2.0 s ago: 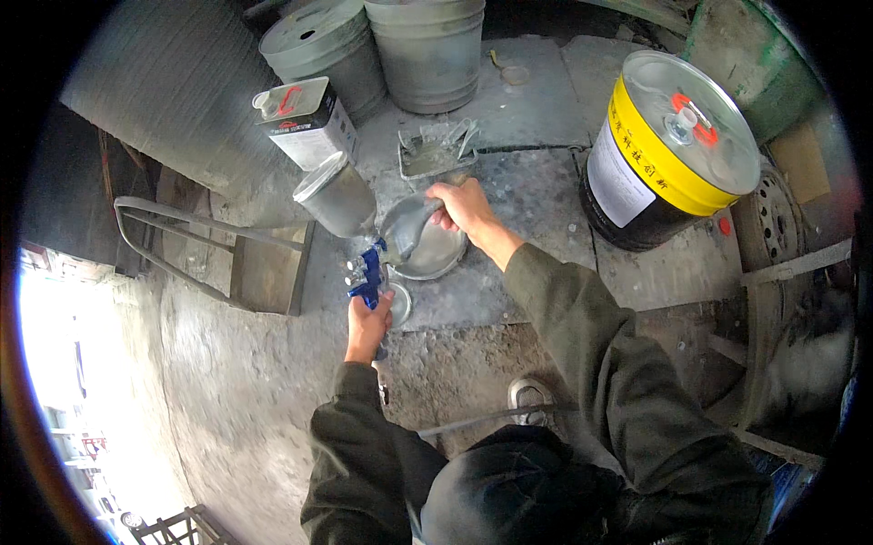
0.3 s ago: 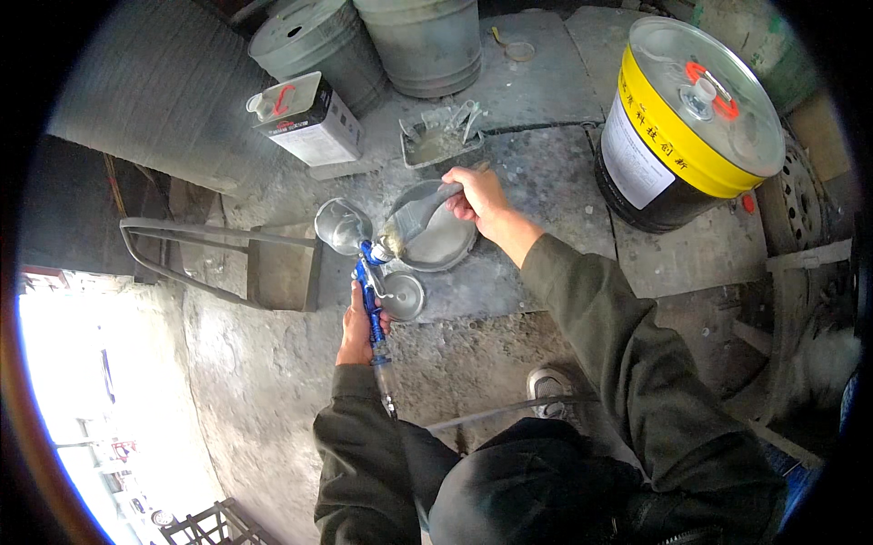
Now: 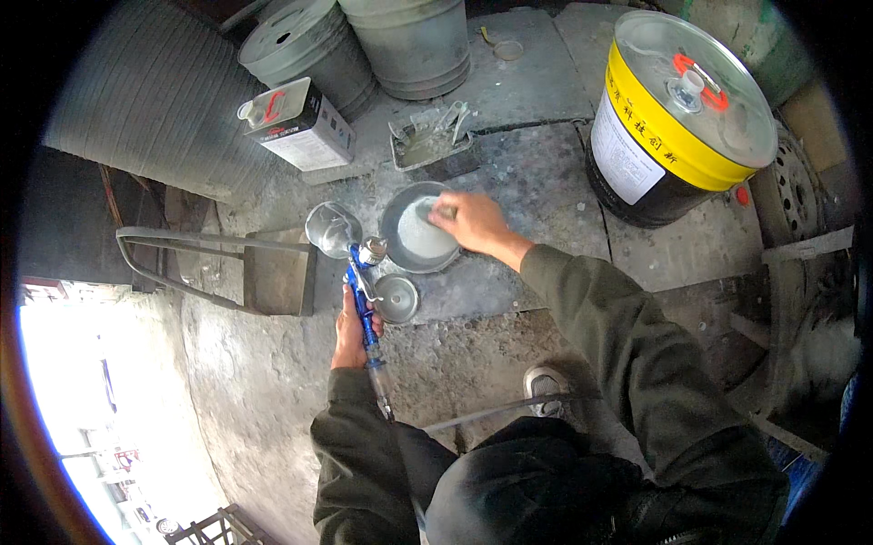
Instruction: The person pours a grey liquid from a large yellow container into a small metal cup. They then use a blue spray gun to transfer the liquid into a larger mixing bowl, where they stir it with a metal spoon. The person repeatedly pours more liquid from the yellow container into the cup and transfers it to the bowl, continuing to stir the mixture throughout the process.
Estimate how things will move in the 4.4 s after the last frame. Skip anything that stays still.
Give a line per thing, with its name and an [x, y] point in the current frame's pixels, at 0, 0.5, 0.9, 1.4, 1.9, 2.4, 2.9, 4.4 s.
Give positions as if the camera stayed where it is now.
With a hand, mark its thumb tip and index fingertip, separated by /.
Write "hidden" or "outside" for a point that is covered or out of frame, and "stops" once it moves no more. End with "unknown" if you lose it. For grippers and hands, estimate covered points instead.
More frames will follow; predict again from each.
blue spray gun with metal cup: [355, 262] [367, 259] [361, 249] [368, 250] [383, 254] [386, 281] [374, 269] [385, 283]
flat grey paintbrush: [436, 211] [438, 191] [445, 211] [437, 206] [455, 206] [430, 218] [405, 213] [401, 199]
left hand: [345, 283]/[368, 305] [355, 278]/[382, 300] [364, 275]/[378, 293] [369, 285]/[373, 298] [372, 300]/[362, 285] [339, 301]/[347, 289] [335, 274]/[339, 271] [350, 273]/[349, 270]
right hand: [432, 211]/[441, 207] [440, 162]/[442, 172] [455, 188]/[456, 196] [437, 183]/[441, 193] [448, 191]/[452, 202] [424, 220]/[431, 218] [411, 211]/[416, 214] [394, 179]/[406, 189]

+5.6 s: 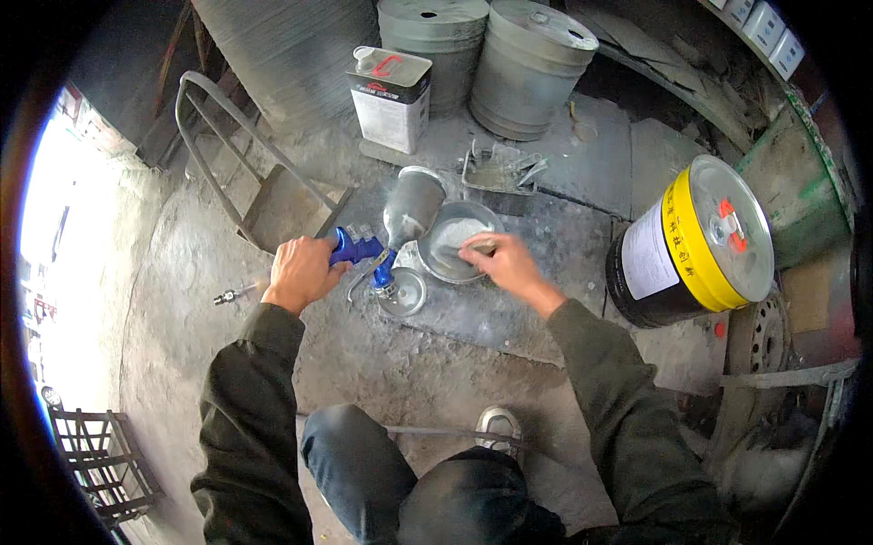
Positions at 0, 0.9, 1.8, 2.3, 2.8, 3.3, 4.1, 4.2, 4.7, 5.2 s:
blue spray gun with metal cup: [378, 249] [367, 275] [365, 276] [372, 254] [362, 251] [352, 245] [352, 238] [357, 238] [351, 232] [354, 273]
flat grey paintbrush: [471, 248] [469, 245] [481, 231] [459, 212] [465, 194] [474, 240] [483, 243] [472, 251] [492, 240] [463, 246]
left hand: [343, 268]/[327, 256] [333, 301]/[320, 306] [330, 287]/[332, 320] [337, 268]/[340, 307] [329, 273]/[339, 305] [326, 292]/[340, 308] [332, 276]/[349, 303] [337, 275]/[354, 300] [328, 270]/[340, 296] [336, 311]/[336, 310]
right hand: [462, 255]/[466, 250] [469, 247]/[476, 247] [477, 230]/[479, 234] [453, 210]/[450, 217] [486, 182]/[478, 190] [476, 236]/[476, 234] [482, 242]/[485, 245] [480, 245]/[483, 248] [499, 236]/[496, 246] [457, 264]/[463, 255]

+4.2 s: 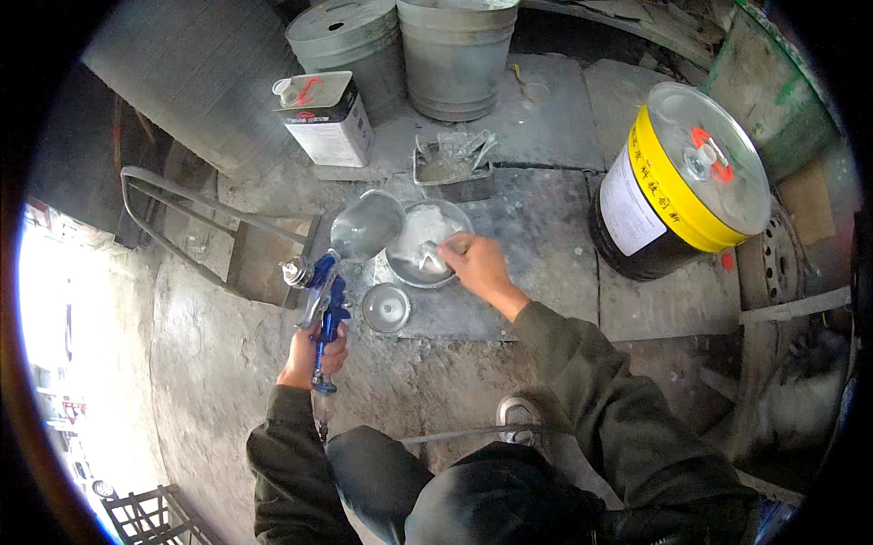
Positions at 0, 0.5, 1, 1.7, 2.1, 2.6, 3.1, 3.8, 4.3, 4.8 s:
blue spray gun with metal cup: [325, 270] [318, 265] [331, 304] [339, 318] [335, 315] [315, 297] [299, 287] [297, 275] [313, 284] [294, 296]
flat grey paintbrush: [439, 251] [458, 234] [432, 246] [391, 229] [432, 233] [429, 240] [421, 233] [414, 203] [434, 205] [439, 238]
left hand: [316, 310]/[338, 330] [306, 308]/[324, 329] [324, 345]/[325, 344] [334, 353]/[329, 354] [328, 349]/[327, 356] [323, 339]/[311, 335] [310, 339]/[296, 330] [306, 336]/[292, 325] [323, 343]/[305, 331] [305, 345]/[293, 339]
right hand: [445, 243]/[451, 245] [463, 228]/[464, 239] [430, 266]/[434, 256] [406, 230]/[407, 226] [427, 234]/[431, 233] [431, 235]/[434, 237] [433, 218]/[432, 226] [421, 181]/[422, 197] [457, 179]/[452, 192] [434, 243]/[442, 239]

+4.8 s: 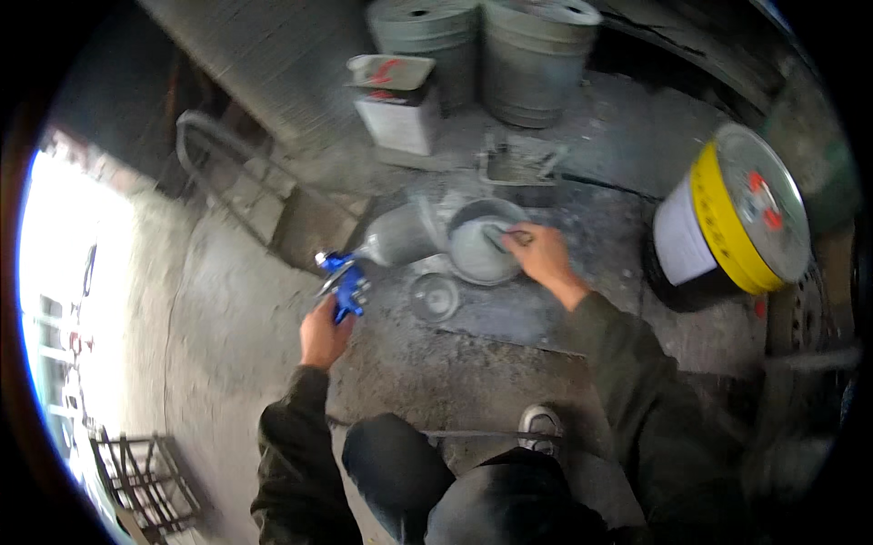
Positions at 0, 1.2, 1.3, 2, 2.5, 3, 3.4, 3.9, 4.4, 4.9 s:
blue spray gun with metal cup: [348, 266] [358, 265] [353, 263] [355, 265] [353, 259] [357, 269] [344, 269] [340, 270] [347, 288] [356, 282]
flat grey paintbrush: [506, 237] [481, 230] [478, 244] [500, 249] [490, 245] [484, 230] [501, 235] [504, 244] [499, 239] [456, 265]
left hand: [349, 317]/[338, 309] [348, 315]/[337, 303] [343, 314]/[331, 304] [337, 311]/[332, 302] [340, 306]/[334, 297] [335, 314]/[332, 306] [325, 317]/[320, 307] [334, 318]/[322, 313] [342, 327]/[325, 328] [354, 311]/[339, 312]
right hand: [502, 241]/[509, 239] [499, 229]/[485, 227] [497, 248]/[485, 244] [499, 251]/[505, 246] [502, 234]/[499, 244] [507, 240]/[496, 233] [527, 243]/[518, 234] [511, 255]/[521, 247] [520, 250]/[519, 237] [463, 263]/[458, 256]

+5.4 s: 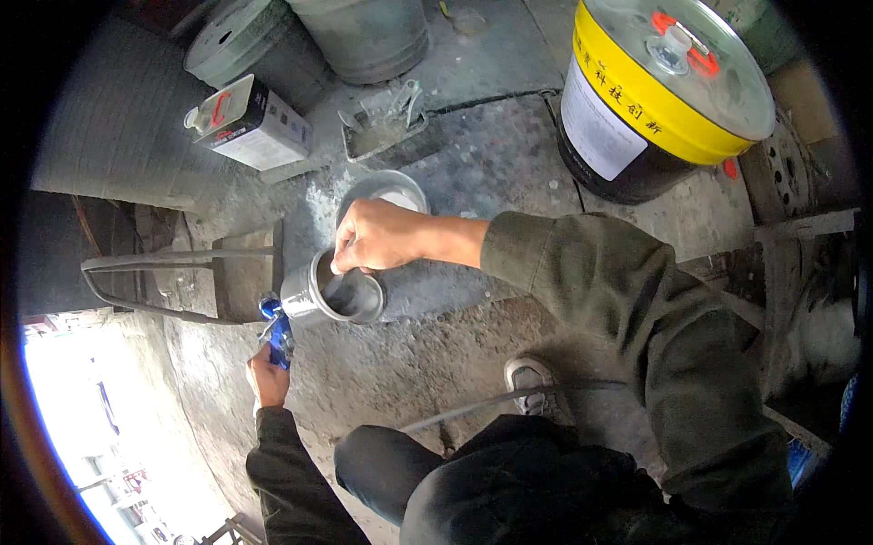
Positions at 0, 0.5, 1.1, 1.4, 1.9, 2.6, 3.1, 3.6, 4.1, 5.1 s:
blue spray gun with metal cup: [278, 313] [267, 308] [280, 315] [288, 318] [274, 337] [266, 305] [244, 267] [254, 287] [287, 310] [310, 318]
flat grey paintbrush: [340, 274] [395, 209] [333, 225] [308, 266] [324, 263] [331, 246] [392, 189] [378, 211] [378, 220] [392, 190]
left hand: [286, 346]/[278, 349] [279, 336]/[271, 347] [295, 347]/[288, 357] [303, 341]/[296, 345] [287, 353]/[280, 357] [264, 345]/[263, 339] [242, 324]/[229, 309] [238, 319]/[219, 315] [269, 320]/[234, 340] [285, 331]/[276, 363]
right hand: [342, 273]/[346, 269] [404, 219]/[404, 209] [360, 226]/[356, 212] [304, 265]/[318, 255] [345, 264]/[329, 253] [324, 232]/[342, 236] [396, 184]/[402, 172] [376, 221]/[380, 211] [371, 227]/[382, 213] [383, 175]/[393, 181]

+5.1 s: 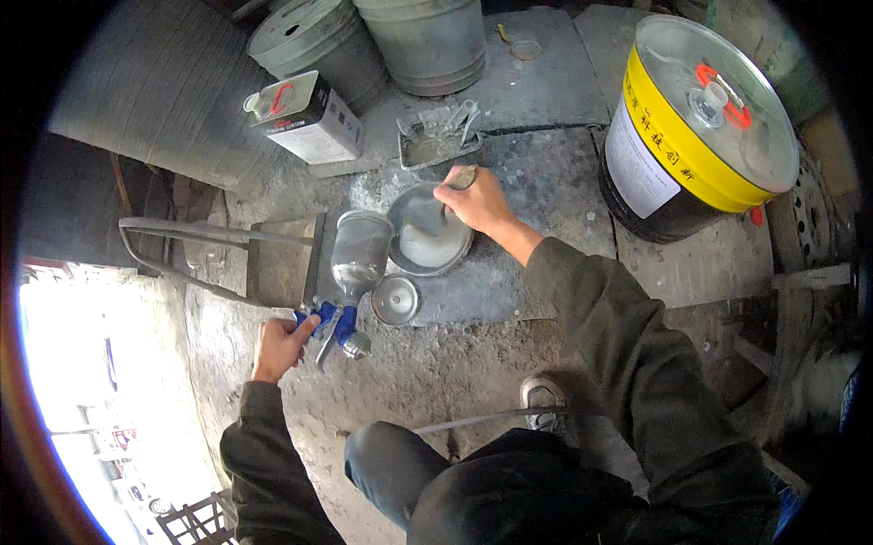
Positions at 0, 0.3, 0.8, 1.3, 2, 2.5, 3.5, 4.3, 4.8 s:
blue spray gun with metal cup: [342, 312] [351, 319] [344, 301] [345, 313] [351, 308] [329, 307] [307, 282] [329, 288] [310, 296]
flat grey paintbrush: [439, 202] [437, 212] [430, 226] [381, 190] [406, 224] [435, 200] [444, 223] [377, 226] [450, 176]
left hand: [316, 320]/[302, 350] [325, 327]/[314, 360] [317, 311]/[305, 343] [316, 320]/[296, 345] [324, 317]/[317, 354] [309, 328]/[323, 354] [312, 331]/[317, 325] [348, 336]/[338, 337] [330, 355]/[313, 340]
right hand: [433, 187]/[441, 194] [435, 198]/[445, 202] [422, 235]/[434, 228] [371, 170]/[391, 190] [417, 197]/[425, 213] [428, 195]/[440, 194] [437, 232]/[449, 220] [375, 211]/[383, 217] [447, 159]/[461, 176]

